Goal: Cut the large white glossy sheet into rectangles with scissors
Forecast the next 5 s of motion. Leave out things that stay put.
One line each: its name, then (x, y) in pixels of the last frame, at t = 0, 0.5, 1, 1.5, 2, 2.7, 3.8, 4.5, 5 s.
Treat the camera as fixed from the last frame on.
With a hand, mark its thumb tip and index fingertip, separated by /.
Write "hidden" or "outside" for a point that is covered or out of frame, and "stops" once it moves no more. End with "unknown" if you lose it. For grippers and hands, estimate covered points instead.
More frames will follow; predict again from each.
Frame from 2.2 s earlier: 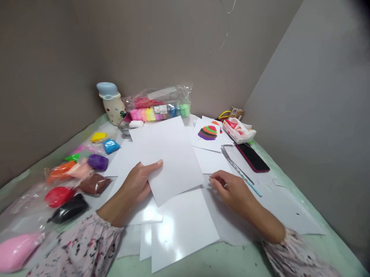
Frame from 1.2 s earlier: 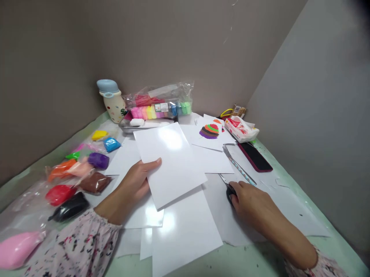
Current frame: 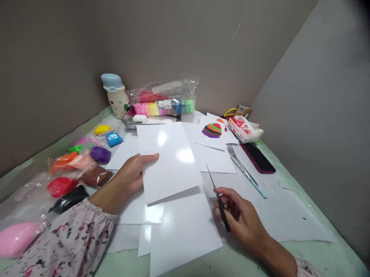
white glossy sheet: (168, 160) (162, 154) (163, 155) (163, 155) (162, 153) (163, 153) (164, 154) stops

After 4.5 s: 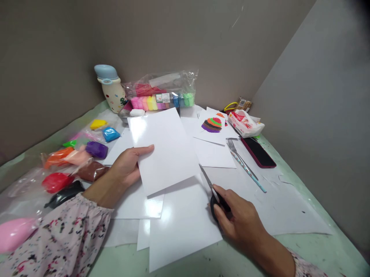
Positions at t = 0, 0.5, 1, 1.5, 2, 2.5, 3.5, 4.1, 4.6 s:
white glossy sheet: (162, 149) (164, 151) (164, 151) (166, 153) (167, 153) (167, 153) (169, 155) (172, 158) (172, 158)
left hand: (157, 151)/(159, 141) (159, 153)/(161, 144) (159, 152)/(161, 144) (160, 153)/(163, 145) (161, 153)/(164, 145) (162, 154)/(164, 145) (164, 156)/(167, 147) (167, 157)/(169, 150) (165, 157)/(169, 151)

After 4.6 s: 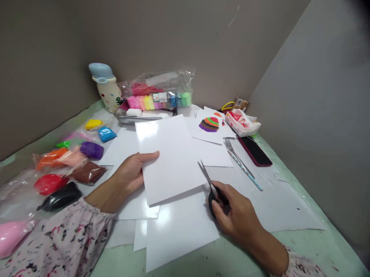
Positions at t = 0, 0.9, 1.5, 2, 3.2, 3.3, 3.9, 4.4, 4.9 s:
white glossy sheet: (169, 158) (171, 159) (171, 160) (173, 161) (175, 163) stops
left hand: (162, 157)/(167, 151) (164, 158)/(167, 152) (165, 159)/(168, 153) (167, 160)/(169, 154) (168, 161)/(170, 154) stops

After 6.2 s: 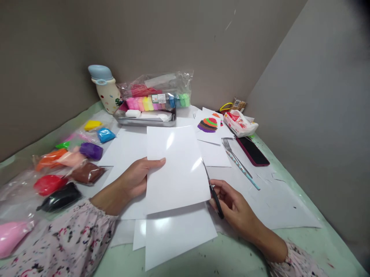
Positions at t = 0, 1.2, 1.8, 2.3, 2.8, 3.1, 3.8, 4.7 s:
white glossy sheet: (175, 166) (178, 167) (179, 166) (179, 165) (179, 165) (179, 165) (181, 168) (183, 170)
black-handled scissors: (212, 190) (221, 191) (226, 198) stops
left hand: (169, 164)/(173, 158) (171, 165)/(172, 161) (173, 163)/(171, 160) (175, 164)/(173, 159) (174, 162)/(173, 161) (174, 163)/(173, 162) (177, 168)/(177, 163) (177, 169)/(180, 165)
right hand: (212, 199)/(206, 185) (218, 194)/(209, 181) (218, 191)/(208, 180) (218, 189)/(208, 178) (218, 189)/(207, 179) (218, 189)/(208, 178) (219, 187)/(209, 177) (219, 186)/(209, 177)

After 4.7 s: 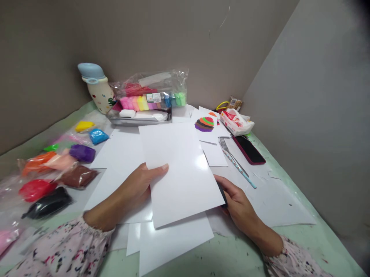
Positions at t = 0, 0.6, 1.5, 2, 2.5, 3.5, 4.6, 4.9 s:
white glossy sheet: (178, 171) (181, 174) (183, 175) (181, 177) (185, 182) (187, 184) (188, 189) (189, 190)
black-handled scissors: (223, 195) (223, 192) (223, 191) (221, 189) (222, 188) stops
left hand: (173, 170)/(176, 165) (175, 171)/(179, 164) (176, 174)/(181, 166) (172, 162)/(171, 168) (175, 168)/(171, 178) (178, 168)/(181, 175) (175, 168)/(169, 181) (175, 168)/(172, 182)

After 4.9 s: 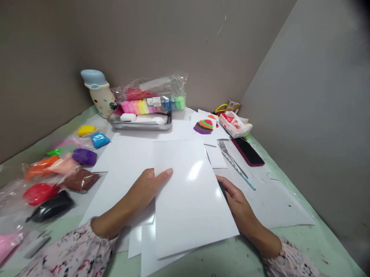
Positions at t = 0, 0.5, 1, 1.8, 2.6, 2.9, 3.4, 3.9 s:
white glossy sheet: (190, 192) (190, 193) (191, 195) (191, 197) (194, 202) stops
black-handled scissors: (223, 189) (222, 188) (222, 186) (221, 184) stops
left hand: (175, 170)/(172, 185) (175, 169)/(170, 185) (176, 175)/(172, 188) (179, 175)/(173, 187) (182, 176)/(175, 189) (181, 176)/(176, 189) (178, 175)/(174, 189) (180, 177)/(168, 189)

